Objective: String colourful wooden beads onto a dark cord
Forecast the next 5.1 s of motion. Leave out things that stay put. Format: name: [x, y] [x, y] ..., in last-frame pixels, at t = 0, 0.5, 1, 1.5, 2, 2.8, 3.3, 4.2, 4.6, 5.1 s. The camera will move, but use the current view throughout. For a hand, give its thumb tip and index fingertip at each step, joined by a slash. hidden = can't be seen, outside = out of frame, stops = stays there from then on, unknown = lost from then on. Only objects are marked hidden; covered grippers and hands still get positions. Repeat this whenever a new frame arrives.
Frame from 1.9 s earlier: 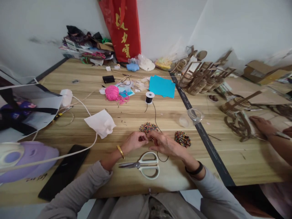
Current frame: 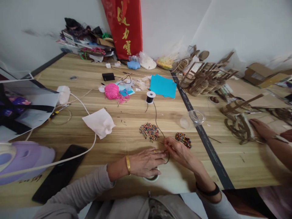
dark cord: [164, 136] [163, 118] [168, 130] [167, 124] [169, 135] [169, 137] [169, 135] [160, 139] [159, 143] [159, 144]
left hand: [161, 175]/[168, 164] [162, 176]/[167, 165] [164, 182]/[171, 171] [155, 150]/[157, 149] [149, 131]/[150, 122] [147, 132]/[150, 125] [146, 127]/[149, 122] [140, 123]/[141, 122] [144, 122]/[145, 122] [145, 122]/[146, 122]
right hand: [167, 146]/[165, 148] [166, 128]/[162, 129] [162, 145]/[162, 146] [158, 133]/[159, 134] [154, 129]/[152, 130] [150, 129]/[149, 130] [153, 125]/[152, 127] [160, 122]/[160, 123] [157, 124]/[157, 126] [156, 124]/[156, 127]

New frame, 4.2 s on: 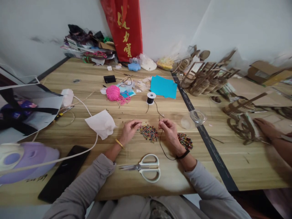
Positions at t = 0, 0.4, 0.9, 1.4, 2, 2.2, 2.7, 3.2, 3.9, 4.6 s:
dark cord: [160, 140] [159, 143] [160, 145] [170, 135] [170, 134] [169, 133] [168, 133] [168, 133] [168, 134] [170, 136]
small wooden bead: hidden hidden [146, 122] [145, 131] [144, 135] stops
left hand: [141, 124]/[142, 123] [144, 123]/[145, 123] [146, 123]/[147, 123] [145, 133]/[144, 132] [144, 136]/[142, 137] [145, 137]/[143, 138] [144, 137]/[142, 139] [145, 138]/[142, 139] [144, 137]/[144, 135] [145, 138]/[142, 137]
right hand: [160, 122]/[160, 124] [157, 124]/[157, 127] [157, 125]/[157, 128] [151, 135]/[150, 137] [146, 140]/[146, 139] [145, 141]/[145, 140] [146, 141]/[144, 141] [147, 142]/[144, 139] [149, 139]/[146, 139] [148, 140]/[146, 140]

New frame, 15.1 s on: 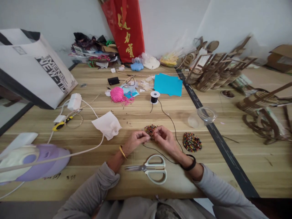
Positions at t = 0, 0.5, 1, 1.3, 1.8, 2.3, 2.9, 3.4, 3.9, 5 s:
left hand: [151, 138]/[149, 140] [152, 139]/[149, 141] [148, 132]/[150, 138] [152, 136]/[149, 138] [153, 137]/[151, 138] [151, 136]/[149, 137] stops
right hand: [154, 135]/[155, 135] [150, 137]/[154, 143] [152, 133]/[153, 140] [151, 134]/[153, 141] [152, 133]/[154, 140] [155, 132]/[153, 134] [156, 130]/[154, 128] [151, 136]/[151, 137] [152, 135]/[152, 134] [152, 135]/[150, 135]

